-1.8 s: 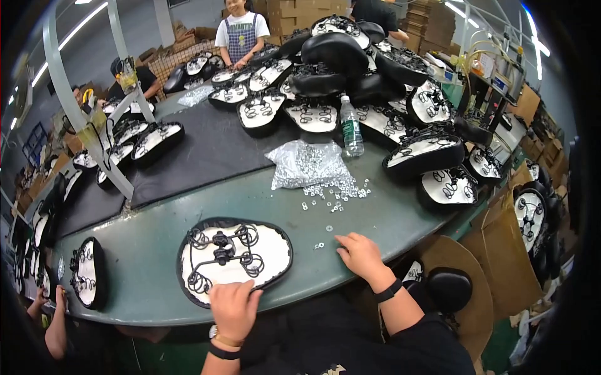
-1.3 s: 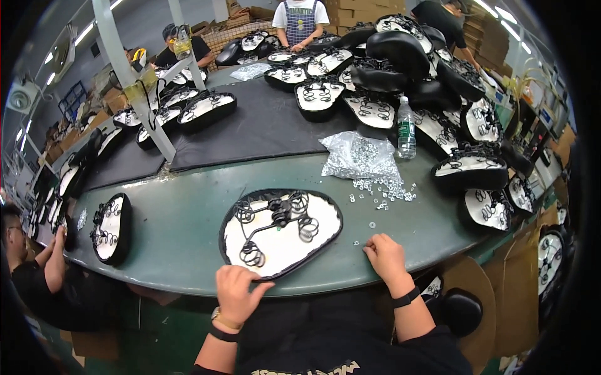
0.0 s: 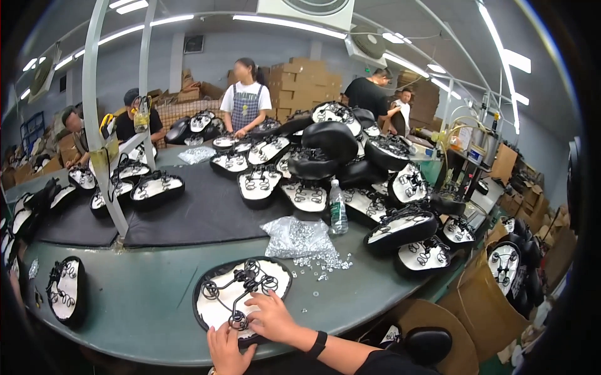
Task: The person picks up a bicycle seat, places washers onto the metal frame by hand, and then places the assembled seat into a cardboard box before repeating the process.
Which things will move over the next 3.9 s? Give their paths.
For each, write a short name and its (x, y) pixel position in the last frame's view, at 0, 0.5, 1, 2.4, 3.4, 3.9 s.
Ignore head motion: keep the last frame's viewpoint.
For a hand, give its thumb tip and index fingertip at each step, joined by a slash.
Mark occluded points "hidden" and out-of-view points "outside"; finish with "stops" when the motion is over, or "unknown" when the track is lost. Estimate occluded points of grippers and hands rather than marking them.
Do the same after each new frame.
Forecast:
black bicycle seat with white underside and springs: (241, 297) (244, 292) (241, 286) stops
left hand: (253, 346)/(237, 326) (250, 339)/(241, 321) (231, 333)/(227, 318) (235, 336)/(223, 324) (245, 334)/(234, 316) (246, 337)/(233, 315)
right hand: (252, 324)/(251, 320) (251, 318)/(247, 315) (242, 329)/(239, 314) (233, 336)/(235, 316) (240, 331)/(235, 314) (241, 334)/(239, 317)

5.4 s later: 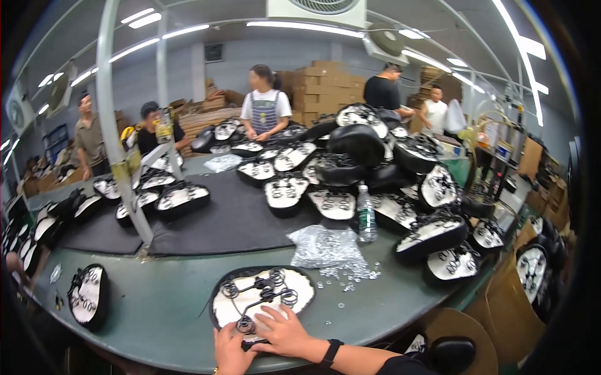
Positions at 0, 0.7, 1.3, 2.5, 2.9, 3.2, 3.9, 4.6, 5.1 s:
black bicycle seat with white underside and springs: (262, 301) (262, 300) (261, 299) (278, 314) (284, 314) (292, 309) stops
left hand: (258, 345)/(248, 329) (260, 349)/(245, 328) (260, 347)/(248, 328) (303, 365)/(294, 360) (274, 364)/(268, 355) (297, 360)/(291, 351) (280, 356)/(276, 345) (275, 357)/(269, 339) (276, 355)/(277, 334)
right hand: (253, 347)/(256, 326) (258, 349)/(258, 331) (258, 344)/(255, 329) (336, 332)/(332, 328) (337, 331)/(335, 328) (340, 330)/(343, 327) (293, 350)/(292, 348) (290, 344)/(289, 339) (288, 330)/(290, 326)

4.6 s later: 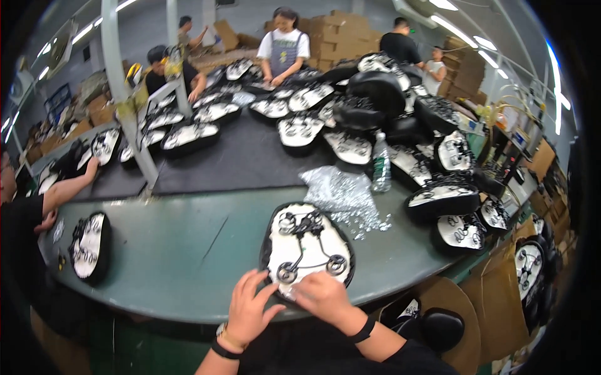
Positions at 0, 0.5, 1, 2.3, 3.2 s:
left hand: (280, 306)/(276, 286) (280, 304)/(284, 281) (281, 299)/(279, 275) (304, 299)/(287, 275) (304, 301)/(285, 276)
right hand: (296, 293)/(297, 287) (295, 278)/(297, 273) (289, 270)/(288, 269) (291, 290)/(295, 282) (290, 290)/(291, 281)

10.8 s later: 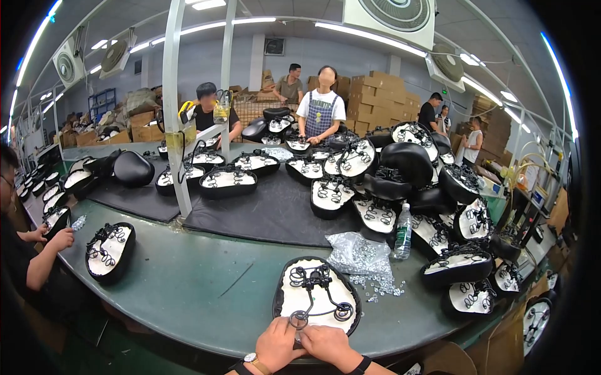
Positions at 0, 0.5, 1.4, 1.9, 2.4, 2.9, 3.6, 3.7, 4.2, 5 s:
black bicycle seat with white underside and springs: (316, 298) (316, 299) (310, 303) (297, 319) (470, 364) (421, 367) stops
black bicycle seat with white underside and springs: (227, 182) (227, 182) (227, 182) (227, 182) (227, 182) (227, 182) (227, 182) (227, 182) (227, 182) (233, 199)
left hand: (306, 349)/(301, 322) (307, 349)/(301, 323) (301, 352)/(293, 325) (268, 363)/(271, 334) (306, 374)/(316, 363) outside/(315, 369) (209, 318)/(202, 302) (177, 301)/(165, 283) (205, 237)/(198, 215) (230, 216)/(231, 207)
right hand: (302, 334)/(309, 335) (302, 334)/(307, 334) (334, 321)/(351, 304) (318, 344)/(329, 326) outside outside (316, 353)/(312, 349) (310, 356)/(307, 352) (325, 346)/(326, 344) (315, 349)/(322, 351)

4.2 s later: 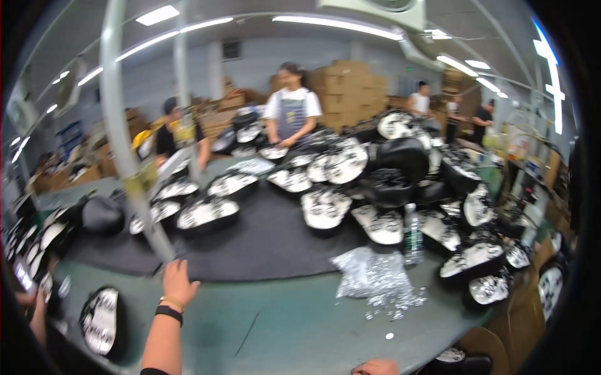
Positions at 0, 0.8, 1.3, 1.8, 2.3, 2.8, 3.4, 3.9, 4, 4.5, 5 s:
black bicycle seat with white underside and springs: (208, 215) (217, 235) (285, 347) (299, 369) (302, 371) (305, 363) (309, 355) (316, 360) (318, 361) (314, 358) (313, 356)
small bunch of silver washers and nuts: hidden hidden hidden hidden (390, 313) (371, 309) (378, 334) (384, 342) (383, 340) (383, 346) (383, 346)
single silver washer: hidden hidden hidden hidden hidden hidden hidden (379, 343) (374, 342) (369, 359) outside
left hand: (197, 285)/(183, 261) (218, 253)/(217, 243) (284, 367)/(283, 356) outside outside unknown
right hand: (357, 374)/(357, 371) outside (345, 365)/(343, 359) outside/(331, 353) (340, 363)/(338, 345) (366, 315)/(371, 294) (371, 356)/(373, 332) (380, 357)/(380, 346) (376, 354)/(374, 344) (372, 362)/(372, 357) outside

